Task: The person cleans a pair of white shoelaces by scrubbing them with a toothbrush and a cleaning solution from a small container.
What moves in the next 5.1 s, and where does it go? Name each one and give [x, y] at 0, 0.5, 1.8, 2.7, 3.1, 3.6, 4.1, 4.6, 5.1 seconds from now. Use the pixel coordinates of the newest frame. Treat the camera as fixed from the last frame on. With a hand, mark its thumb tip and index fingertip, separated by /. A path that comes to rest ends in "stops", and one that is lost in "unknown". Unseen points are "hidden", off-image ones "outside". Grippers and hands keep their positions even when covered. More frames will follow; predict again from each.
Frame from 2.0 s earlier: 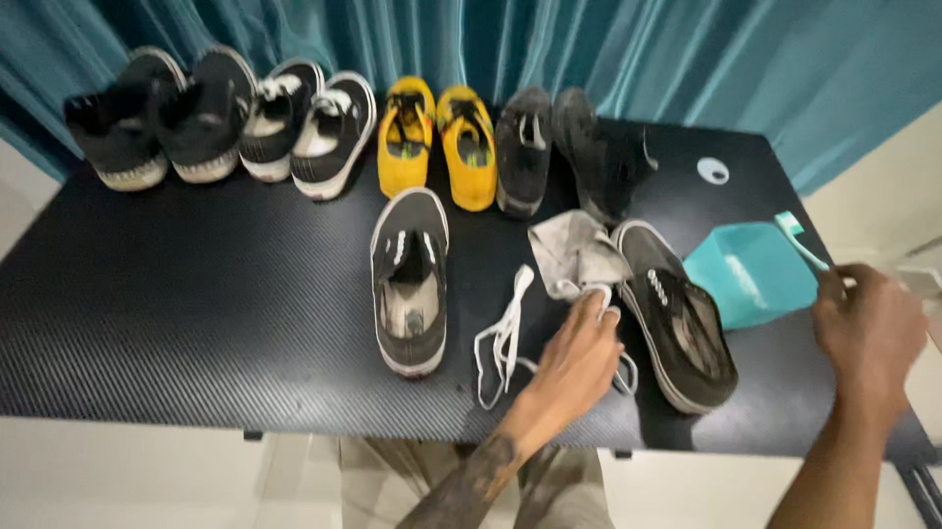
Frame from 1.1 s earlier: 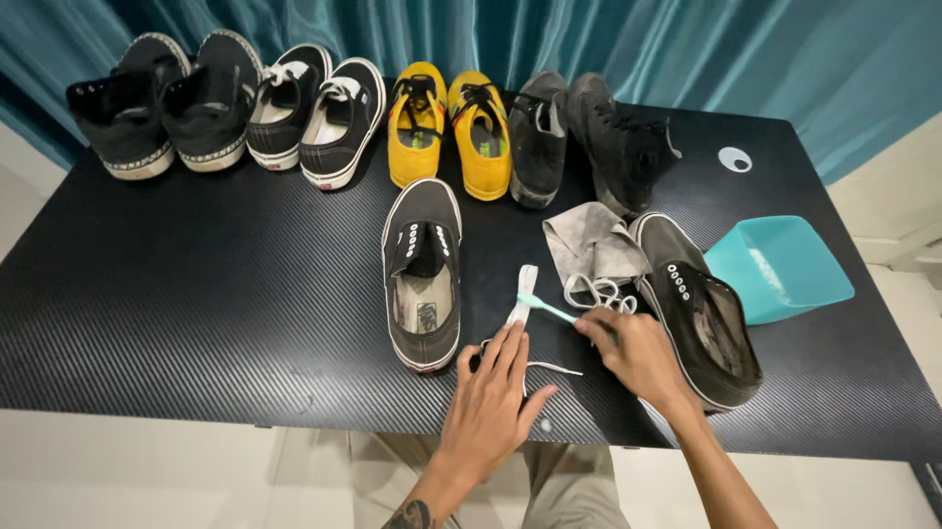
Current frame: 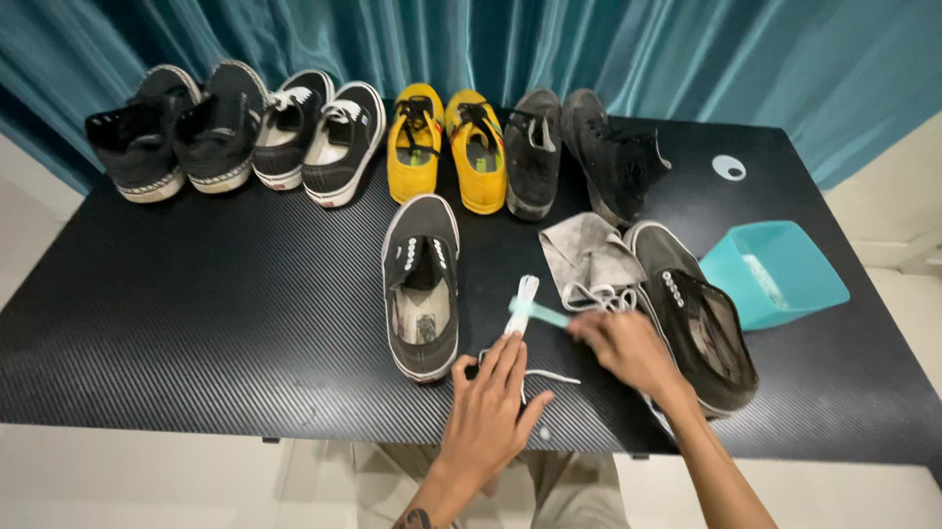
mint green toothbrush: [552, 317] [549, 316] [550, 333] [565, 318] [551, 329] [558, 311] [575, 301] [706, 273] [768, 275]
right hand: [576, 326]/[568, 331] [574, 326]/[569, 342] [569, 341]/[577, 360] [582, 329]/[587, 350] [570, 341]/[576, 357] [582, 326]/[583, 344] [593, 314]/[594, 321] [715, 311]/[734, 305] [786, 276]/[796, 279]

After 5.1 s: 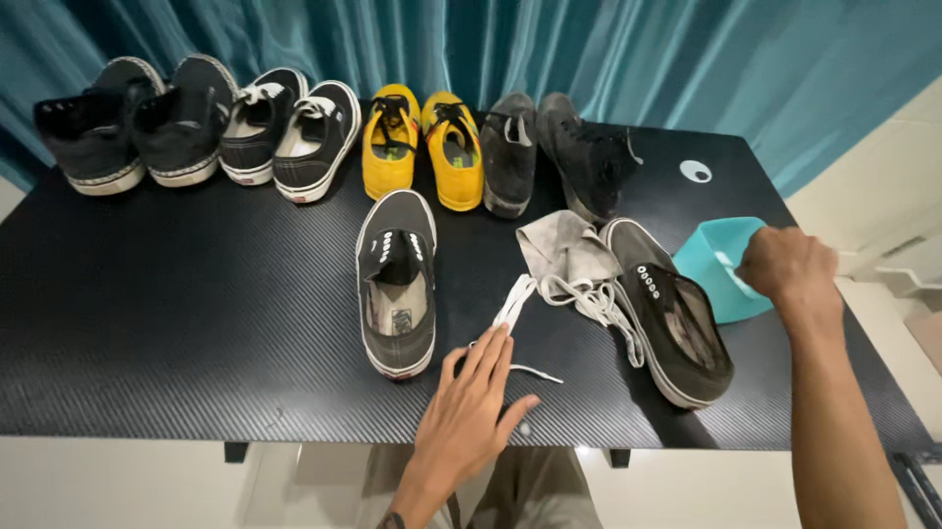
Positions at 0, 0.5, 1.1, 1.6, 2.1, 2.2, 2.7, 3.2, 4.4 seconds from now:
mint green toothbrush: [736, 269] [662, 274] [537, 325] [552, 301] [555, 315] [553, 310] [560, 308] [554, 316] [544, 325]
right hand: [753, 269]/[762, 273] [686, 299]/[686, 305] [560, 340]/[561, 342] [573, 316]/[576, 318] [573, 331]/[576, 338] [578, 333]/[575, 338] [575, 328]/[586, 328] [570, 333]/[578, 339] [567, 346]/[565, 349]

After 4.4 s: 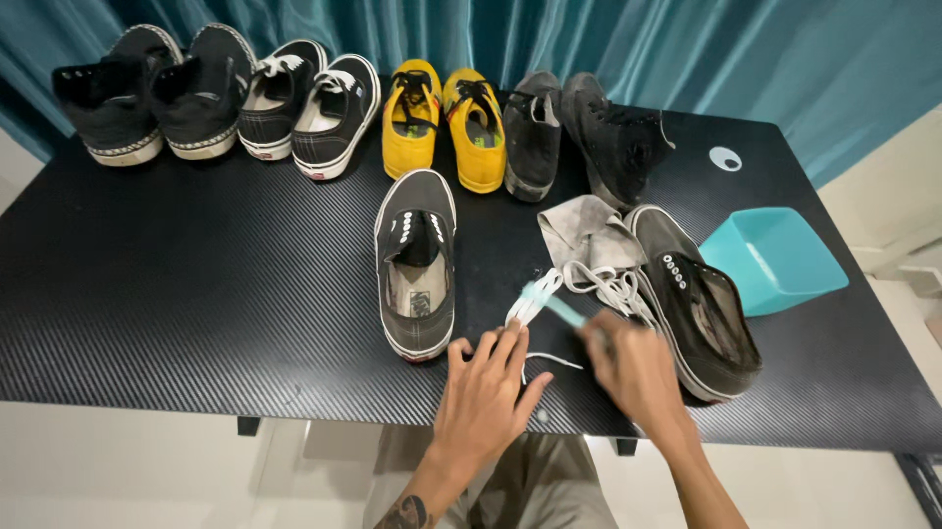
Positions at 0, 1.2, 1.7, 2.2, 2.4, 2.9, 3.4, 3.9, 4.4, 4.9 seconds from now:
mint green toothbrush: [565, 312] [580, 309] [574, 310] [744, 250] [799, 253] [770, 264] [773, 261] [792, 259] [689, 269] [558, 303]
folded white shoelace: [523, 312] [524, 311] [524, 311] [533, 307] [539, 300] [533, 312] [534, 312] [530, 310] [523, 302] [522, 303]
left hand: [550, 374]/[525, 328] [551, 374]/[524, 328] [549, 376]/[525, 330] [557, 321]/[515, 319] [535, 322]/[517, 311] [541, 282]/[509, 301] [532, 298]/[514, 283] [539, 319]/[531, 302] [556, 368]/[529, 320] [547, 365]/[527, 323]
right hand: [588, 333]/[586, 337] [597, 332]/[600, 334] [592, 334]/[590, 335] [774, 280]/[773, 286] [819, 269]/[836, 275] [778, 269]/[796, 255] [792, 269]/[806, 261] [809, 273]/[820, 274] [703, 289]/[706, 294] [580, 318]/[585, 324]

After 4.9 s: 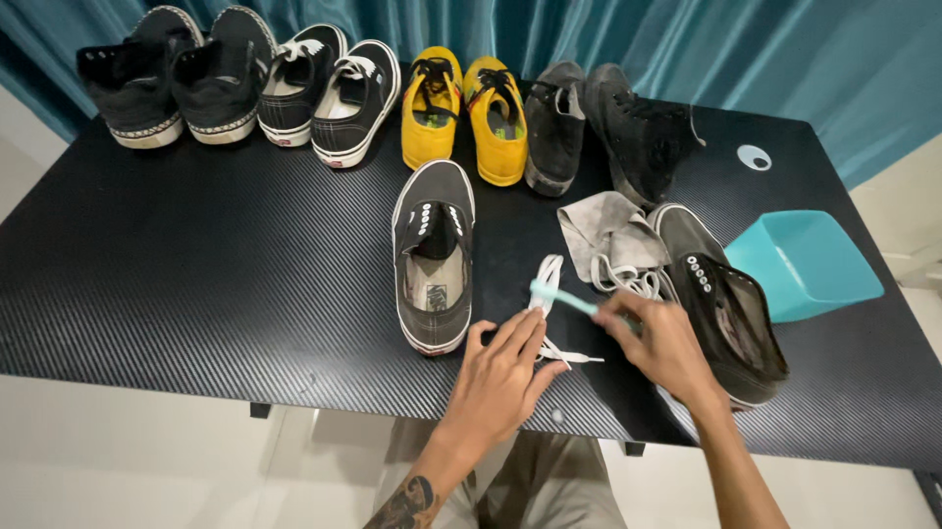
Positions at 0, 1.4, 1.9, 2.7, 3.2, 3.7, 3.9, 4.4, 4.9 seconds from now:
mint green toothbrush: [575, 303] [579, 285] [572, 282] [594, 265] [602, 261] [611, 246] [615, 243] [582, 272] [583, 277]
folded white shoelace: [540, 303] [536, 283] [537, 279] [541, 279] [538, 280] [546, 280] [552, 264] [539, 288] [535, 294]
left hand: [563, 366]/[543, 322] [574, 342]/[538, 297] [579, 344]/[539, 294] [584, 344]/[542, 296] [580, 341]/[540, 296] [542, 277]/[534, 255] [550, 273]/[529, 253] [551, 278]/[543, 247] [546, 280]/[547, 254]
right hand: [598, 319]/[603, 326] [600, 305]/[599, 298] [594, 303]/[592, 296] [613, 290]/[613, 287] [617, 284]/[620, 280] [619, 267]/[624, 263] [627, 268]/[632, 258] [600, 294]/[596, 280] [597, 297]/[594, 286]

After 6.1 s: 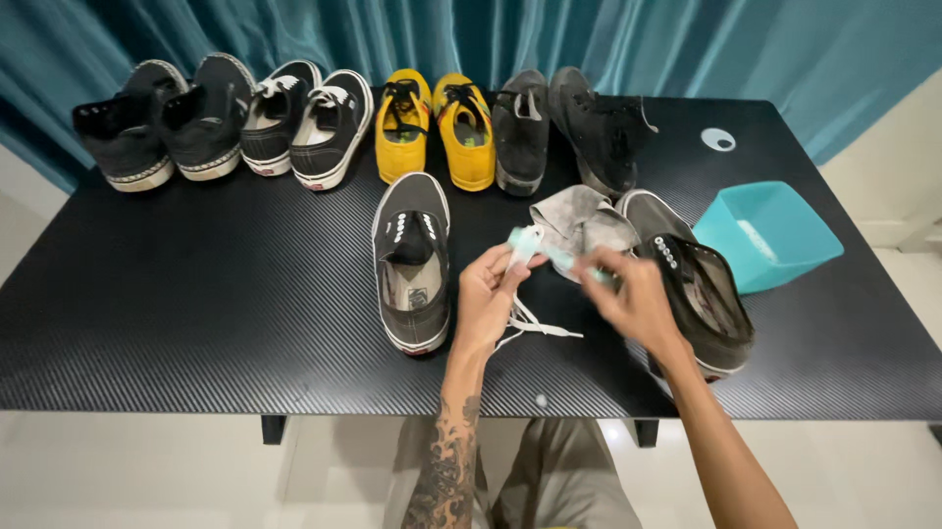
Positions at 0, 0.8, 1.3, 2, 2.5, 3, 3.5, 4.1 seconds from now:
mint green toothbrush: [556, 256] [558, 274] [721, 217] [792, 224] [559, 280] [559, 265] [560, 270] [552, 274]
left hand: [529, 265]/[527, 238] [508, 251]/[525, 231] [514, 258]/[512, 238] [534, 301]/[528, 248] [537, 325]/[495, 229] [537, 328]/[519, 249] [536, 332]/[523, 241] [536, 334]/[524, 252]
right hand: [578, 280]/[575, 272] [583, 292]/[575, 283] [739, 237]/[749, 243] [816, 226]/[836, 219] [583, 297]/[575, 283] [579, 279]/[575, 271] [576, 283]/[573, 273] [569, 285]/[569, 281]

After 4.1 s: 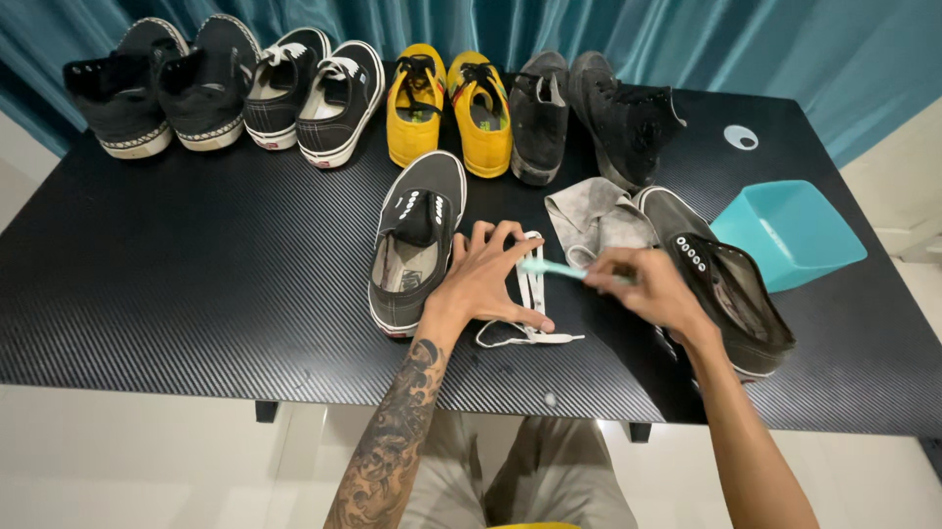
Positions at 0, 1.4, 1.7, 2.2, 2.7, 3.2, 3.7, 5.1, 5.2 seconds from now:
mint green toothbrush: [568, 270] [571, 262] [568, 266] [572, 267] [573, 293] [584, 259] [578, 272] stops
right hand: [585, 283]/[586, 279] [586, 273]/[588, 268] [586, 277]/[586, 274] [594, 276]/[591, 273] [594, 303]/[593, 298] [601, 269]/[597, 263] [598, 282]/[592, 279] [598, 282]/[595, 276] [603, 282]/[600, 275]

